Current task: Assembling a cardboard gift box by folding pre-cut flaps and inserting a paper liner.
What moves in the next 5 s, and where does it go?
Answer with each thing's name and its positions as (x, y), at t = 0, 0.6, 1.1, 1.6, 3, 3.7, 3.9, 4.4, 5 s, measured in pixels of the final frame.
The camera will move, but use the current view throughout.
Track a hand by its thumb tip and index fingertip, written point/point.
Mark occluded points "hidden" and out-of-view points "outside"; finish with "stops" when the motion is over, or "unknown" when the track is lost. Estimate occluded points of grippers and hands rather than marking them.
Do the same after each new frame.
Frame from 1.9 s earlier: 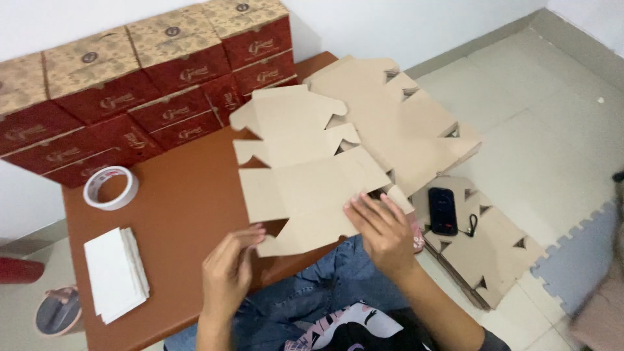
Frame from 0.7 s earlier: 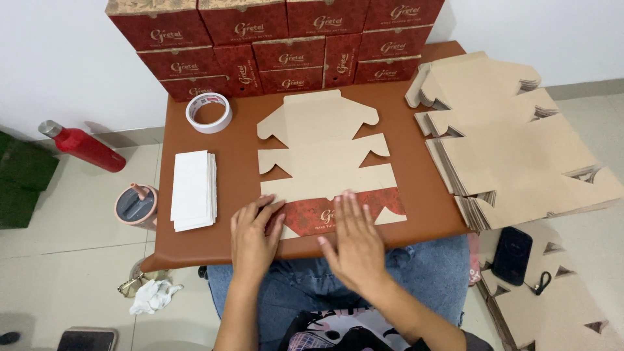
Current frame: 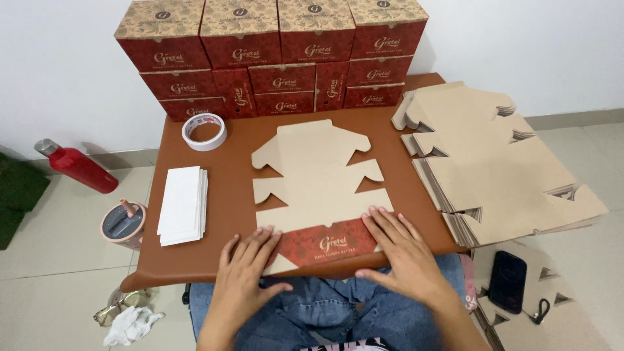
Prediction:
left hand: (295, 293)/(277, 231) (266, 211)/(256, 210) (272, 209)/(261, 190) (271, 211)/(260, 192) (275, 207)/(258, 191) (272, 210)/(270, 195) (278, 205)/(265, 191) (295, 192)/(293, 169) (296, 192)/(293, 175)
right hand: (353, 276)/(365, 215) (379, 202)/(402, 172) (323, 214)/(332, 184) (333, 206)/(342, 176) (355, 182)/(357, 152) (282, 225)/(288, 192) (343, 201)/(348, 176) (346, 173)/(338, 159) (330, 180)/(313, 163)

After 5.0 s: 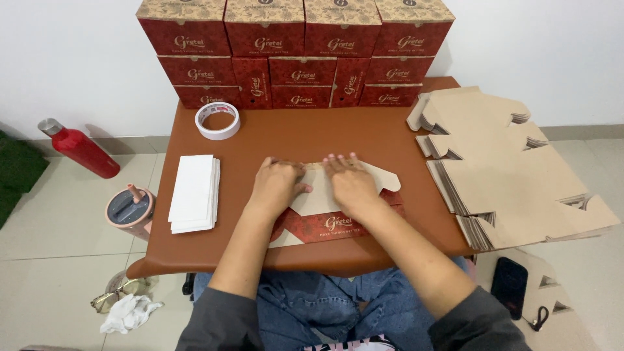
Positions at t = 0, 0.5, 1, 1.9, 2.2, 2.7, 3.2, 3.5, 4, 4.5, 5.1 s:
red and tan cardboard gift box blank: (330, 205) (330, 204) (329, 204) (330, 204) (333, 196) (333, 195) (337, 197) (332, 191) (302, 179) (313, 208) (305, 209)
left hand: (308, 190)/(305, 173) (306, 191)/(315, 167) (308, 189)/(312, 165) (303, 192)/(283, 158) (294, 199)/(281, 176) (329, 202)/(301, 159) (311, 191)/(298, 170) (290, 172)/(278, 150) (224, 161)/(209, 158) (223, 269)/(226, 237) (239, 264)/(221, 231)
right hand: (342, 180)/(325, 162) (386, 193)/(390, 178) (342, 217)/(347, 188) (347, 233)/(357, 198) (346, 229)/(358, 193) (346, 228)/(358, 191) (343, 232)/(371, 188) (336, 235)/(346, 204) (361, 217)/(352, 220) (412, 202)/(397, 183) (304, 194)/(283, 174)

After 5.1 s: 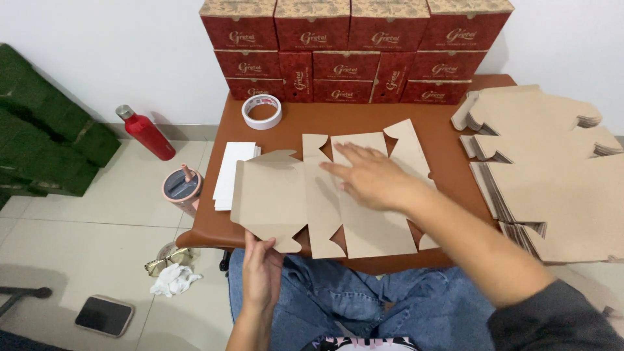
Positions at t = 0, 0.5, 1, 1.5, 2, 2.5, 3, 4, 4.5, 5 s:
red and tan cardboard gift box blank: (339, 199) (340, 196) (343, 187) (376, 189) (373, 195) (372, 191) (372, 190) (342, 188) (345, 187) (346, 182)
left hand: (271, 243)/(258, 211) (274, 245)/(258, 208) (289, 245)/(255, 208) (356, 244)/(339, 205) (327, 179)/(314, 152) (342, 249)/(319, 208) (334, 233)/(295, 191) (385, 279)/(379, 217) (367, 256)/(378, 213) (354, 219)/(364, 189)
right hand: (340, 184)/(322, 163) (291, 148)/(294, 116) (325, 267)/(326, 219) (364, 224)/(385, 183) (349, 237)/(358, 203) (348, 238)/(357, 202) (321, 239)/(323, 188) (428, 229)/(424, 213) (404, 245)/(395, 217) (407, 231)/(429, 196)

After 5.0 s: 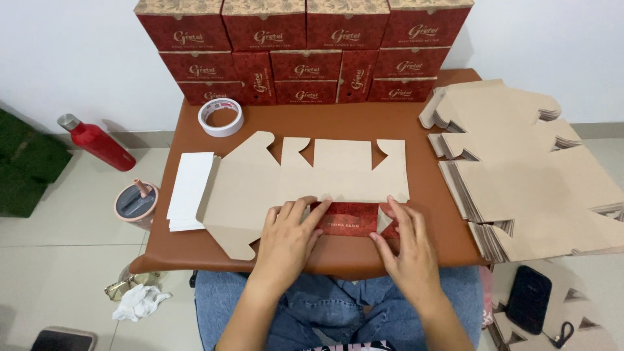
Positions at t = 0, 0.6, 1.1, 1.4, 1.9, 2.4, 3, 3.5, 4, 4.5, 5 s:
red and tan cardboard gift box blank: (307, 190) (303, 193) (307, 190) (308, 189) (308, 189) (314, 201) (318, 202) (321, 203) (322, 203) (318, 205) (314, 205)
left hand: (318, 229)/(325, 197) (292, 290)/(289, 230) (284, 216)/(282, 186) (271, 218)/(279, 189) (254, 199)/(260, 170) (282, 230)/(317, 238) (286, 241)/(294, 194) (300, 234)/(297, 204) (301, 233)/(296, 203) (298, 234)/(294, 202) (295, 237)/(295, 203)
right hand: (373, 235)/(391, 198) (316, 260)/(313, 227) (310, 261)/(304, 228) (273, 256)/(271, 228) (353, 256)/(364, 221) (446, 211)/(384, 216) (409, 160)/(416, 141) (395, 201)/(400, 177) (383, 168)/(382, 163) (381, 191)/(375, 180) (321, 188)/(313, 174)

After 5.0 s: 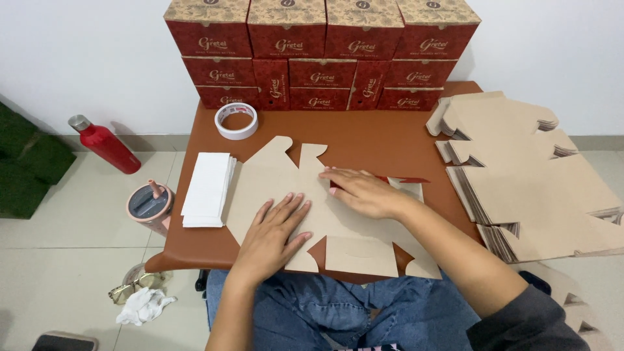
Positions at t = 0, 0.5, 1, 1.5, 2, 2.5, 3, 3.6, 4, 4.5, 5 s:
red and tan cardboard gift box blank: (328, 207) (324, 211) (325, 210) (331, 206) (330, 205) (354, 198) (350, 199) (352, 194) (349, 193) (347, 191) (367, 197)
left hand: (309, 237)/(309, 204) (311, 235)/(292, 190) (311, 236)/(292, 192) (306, 235)/(293, 189) (247, 247)/(244, 268) (273, 242)/(267, 263) (372, 263)/(378, 233) (382, 229)/(376, 228) (381, 221)/(382, 222) (380, 222)/(387, 224) (377, 243)/(378, 247)
right hand: (335, 190)/(326, 177) (334, 192)/(319, 182) (307, 206)/(293, 171) (347, 125)/(358, 93) (430, 298)/(425, 254) (459, 267)/(448, 245) (461, 266)/(449, 243) (454, 252)/(446, 239) (428, 237)/(430, 228) (410, 230)/(399, 232) (447, 238)/(443, 218)

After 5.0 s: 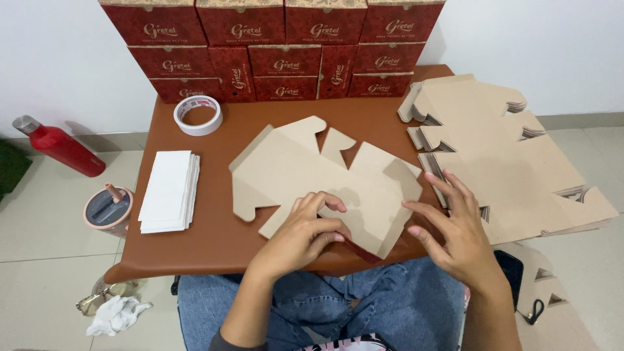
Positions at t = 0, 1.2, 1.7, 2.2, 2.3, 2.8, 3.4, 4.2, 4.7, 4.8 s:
red and tan cardboard gift box blank: (330, 189) (325, 180) (321, 174) (317, 174) (319, 175) (318, 168) (327, 171) (324, 170) (333, 174) (333, 172)
left hand: (342, 236)/(343, 240) (307, 257)/(312, 252) (294, 251)/(299, 249) (294, 240)/(294, 233) (296, 237)/(298, 228) (279, 245)/(285, 242) (295, 237)/(288, 239) (304, 238)/(301, 242) (295, 225)/(295, 214) (296, 224)/(293, 220)
right hand: (412, 225)/(408, 206) (357, 231)/(352, 199) (355, 230)/(346, 223) (349, 229)/(342, 225) (348, 227)/(342, 224) (341, 210)/(343, 202) (328, 223)/(329, 219) (331, 222)/(326, 219) (374, 203)/(373, 180) (368, 215)/(372, 189)

